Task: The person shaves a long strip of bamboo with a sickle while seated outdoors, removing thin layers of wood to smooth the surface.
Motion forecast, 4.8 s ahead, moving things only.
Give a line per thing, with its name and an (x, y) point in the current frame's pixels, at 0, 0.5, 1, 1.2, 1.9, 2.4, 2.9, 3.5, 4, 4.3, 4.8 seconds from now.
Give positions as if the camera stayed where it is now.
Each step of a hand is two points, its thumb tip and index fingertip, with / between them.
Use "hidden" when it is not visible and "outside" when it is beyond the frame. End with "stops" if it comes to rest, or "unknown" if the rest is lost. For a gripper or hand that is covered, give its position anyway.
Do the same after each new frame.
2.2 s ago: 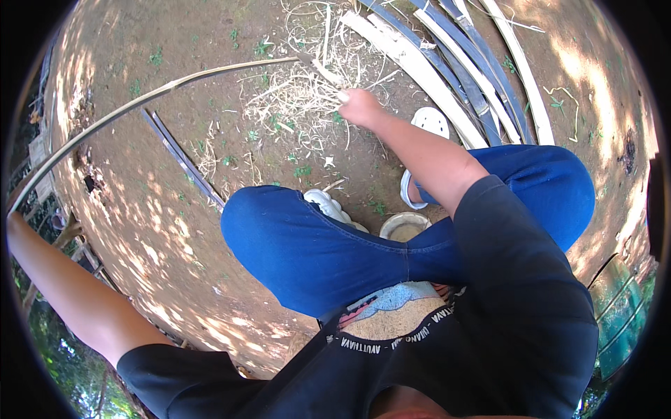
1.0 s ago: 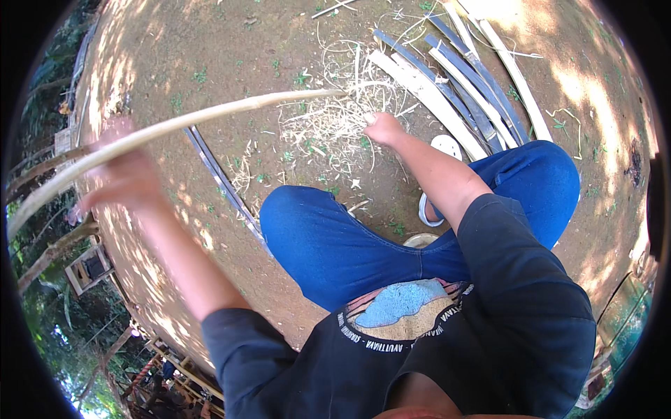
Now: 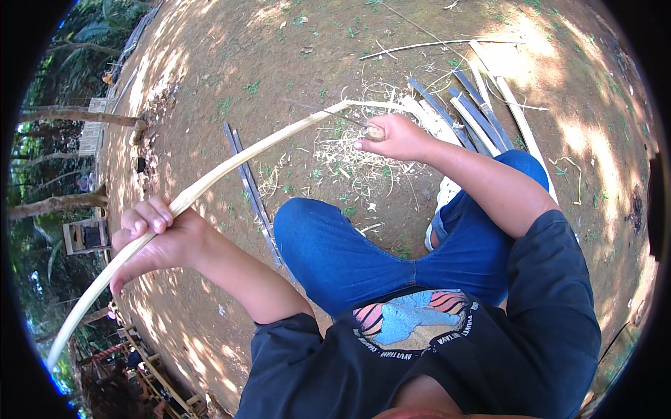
long pale bamboo strip: (183, 199) (195, 181) (196, 163) (194, 159) (163, 150) (182, 188) (224, 172) (236, 158) (219, 182) stops
sickle with wooden handle: (351, 120) (319, 140) (362, 90) (347, 107) (439, 98) (333, 118) (313, 154) (283, 202) (323, 131) (328, 130) (305, 163)
left hand: (122, 301)/(135, 234) (116, 352)/(118, 276) (101, 370)/(97, 296) (102, 367)/(96, 288) (85, 381)/(76, 337) (95, 260)/(137, 250) (106, 245)/(160, 250) (143, 208)/(187, 208) (150, 203)/(188, 208) (140, 209)/(159, 202) (126, 233)/(159, 242)
right hand: (358, 146)/(379, 144) (344, 151)/(365, 152) (376, 121)/(383, 123) (364, 129)/(372, 131) (439, 113)/(445, 113) (354, 136)/(370, 139) (348, 159)/(357, 151) (331, 187)/(343, 182) (350, 155)/(362, 153) (355, 153)/(361, 155) (349, 161)/(356, 162)

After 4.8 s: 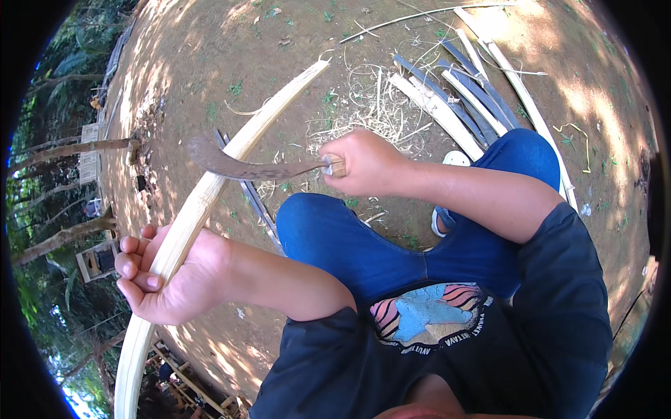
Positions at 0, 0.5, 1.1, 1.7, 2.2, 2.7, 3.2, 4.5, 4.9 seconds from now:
long pale bamboo strip: (191, 218) (195, 214) (196, 215) (202, 212) (206, 208) (174, 193) (193, 218) (187, 215) (170, 208)
sickle with wooden handle: (288, 171) (315, 125) (323, 117) (334, 118) (363, 96) (362, 88) (343, 101) (372, 77) (351, 76)
left hand: (116, 293)/(147, 296) (118, 292)/(150, 299) (115, 298)/(148, 306) (109, 310)/(141, 321) (103, 319)/(129, 327) (104, 320)/(128, 324) (124, 315)/(152, 318) (114, 338)/(135, 340) (114, 330)/(133, 325)
right hand: (335, 161)/(344, 161) (343, 148)/(351, 149) (352, 139)/(359, 141) (361, 137)/(366, 140) (379, 123)/(381, 126) (384, 112)/(391, 110) (354, 121)/(376, 123) (381, 109)/(392, 113) (363, 128)/(377, 136)

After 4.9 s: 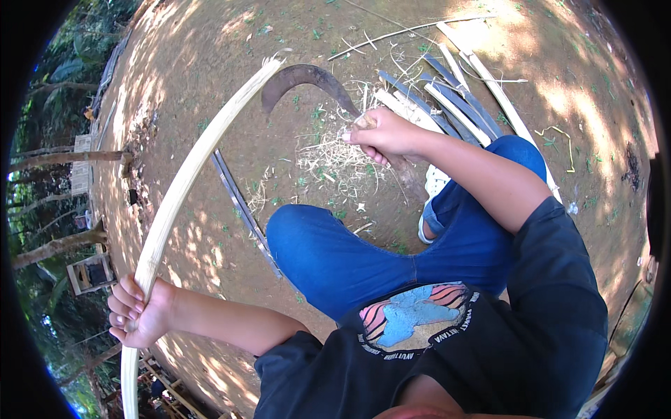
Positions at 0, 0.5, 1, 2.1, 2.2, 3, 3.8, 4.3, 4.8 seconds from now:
long pale bamboo strip: (168, 212) (163, 164) (153, 179) (241, 203) (241, 201) (244, 189) stops
sickle with wooden handle: (335, 91) (296, 119) (300, 123) (362, 87) (364, 103) (369, 80) (370, 84) (371, 79) (354, 86)
left hand: (109, 326)/(128, 322) (189, 156)/(196, 155) (189, 163)/(195, 165) (198, 205)/(220, 213) (197, 203)/(220, 212) (199, 187)/(221, 196) stops
right hand: (347, 139)/(360, 146) (327, 183)/(359, 181) (329, 187)/(357, 180) (345, 105)/(355, 113) (352, 110)/(361, 117) (362, 95)/(368, 103) (366, 105)/(372, 111) (359, 102)/(376, 107) (350, 102)/(366, 108)

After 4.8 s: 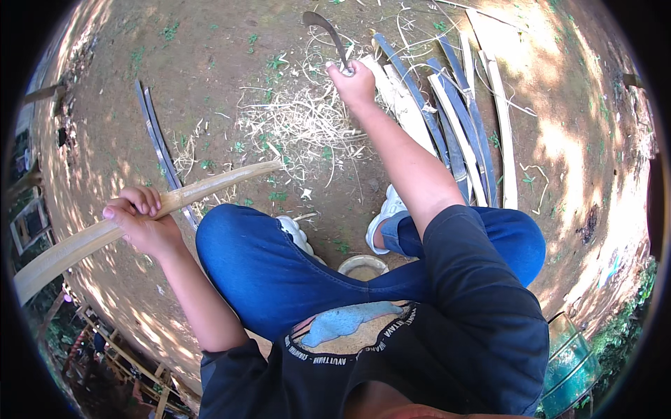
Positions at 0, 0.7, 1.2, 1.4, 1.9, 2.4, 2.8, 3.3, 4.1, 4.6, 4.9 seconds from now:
long pale bamboo strip: (159, 204) (113, 203) (138, 147) (142, 151) (157, 161) (170, 158) (179, 155) (179, 156) (172, 150) (116, 169) (109, 153)
sickle with wooden handle: (340, 47) (311, 51) (268, 167) (261, 182) (271, 142) (288, 147) (296, 150) (308, 171) (304, 165) (375, 89) (353, 97)
left hand: (102, 211)/(134, 213) (120, 183)/(151, 188) (144, 143)/(169, 128) (152, 139)/(182, 141) (190, 144)/(201, 155) (201, 142)/(208, 154) (209, 138)/(217, 150) (217, 141)/(222, 152) (211, 135)/(217, 149) (124, 150)/(145, 152) (143, 142)/(154, 138)
right hand: (327, 67)/(345, 80) (364, 19)/(333, 85) (298, 195)/(316, 208) (295, 236)/(286, 204) (318, 179)/(325, 172) (313, 185)/(349, 193) (326, 198)/(360, 202) (332, 221)/(363, 219) (321, 219)/(340, 208) (349, 147)/(365, 139) (332, 148)/(355, 147)

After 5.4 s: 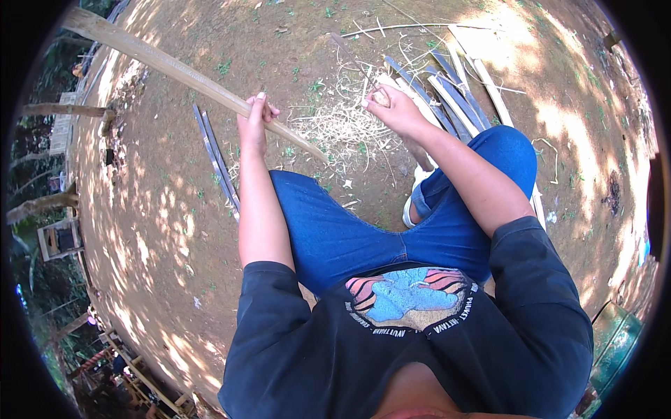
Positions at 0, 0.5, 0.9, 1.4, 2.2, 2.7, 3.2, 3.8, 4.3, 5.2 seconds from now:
long pale bamboo strip: (215, 91) (172, 160) (198, 153) (186, 174) (201, 157) (194, 169) (192, 165) (197, 151) (150, 179) (176, 155)
sickle with wooden handle: (365, 80) (334, 107) (309, 108) (350, 93) (314, 119) (366, 95) (346, 95) (299, 130) (361, 70) (344, 94)
left hand: (262, 94)/(264, 106) (158, 142)/(194, 151) (172, 173)/(203, 125) (162, 160)/(189, 176) (126, 206)/(154, 218) (97, 257)/(130, 262) (119, 227)/(147, 237) (104, 211)/(138, 224) (69, 296)/(104, 249) (36, 285)/(91, 263)
right hand: (362, 105)/(371, 103) (338, 138)/(346, 130) (325, 149)/(322, 129) (348, 127)/(361, 127) (342, 133)/(350, 134) (364, 119)/(367, 121) (349, 114)/(356, 118) (333, 139)/(342, 140) (357, 101)/(365, 103) (350, 116)/(357, 119)

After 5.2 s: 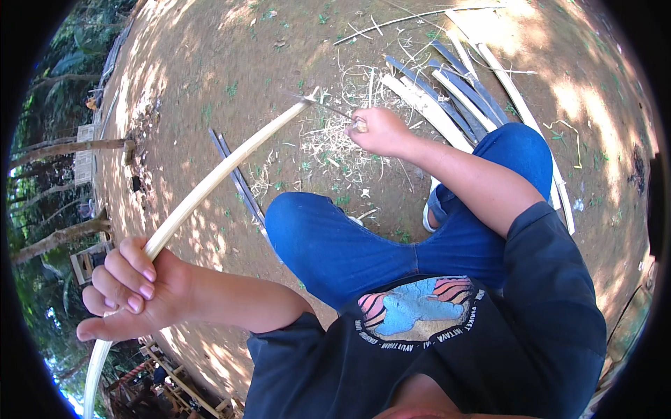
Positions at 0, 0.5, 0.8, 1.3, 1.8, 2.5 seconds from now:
long pale bamboo strip: (173, 222) (149, 224) (176, 220) (168, 234) (174, 229) (199, 203)
sickle with wooden handle: (338, 112) (362, 81) (311, 137) (310, 130) (334, 92) (320, 120)
left hand: (83, 335)/(123, 316) (111, 385)/(130, 372) (131, 286)/(148, 285) (119, 313)/(141, 311) (123, 301)/(140, 302) (153, 265)/(162, 268)
right hand: (347, 135)/(356, 135) (365, 109)/(372, 111) (329, 157)/(340, 155) (331, 148)/(336, 144) (336, 139)/(354, 144) (321, 159)/(345, 154)

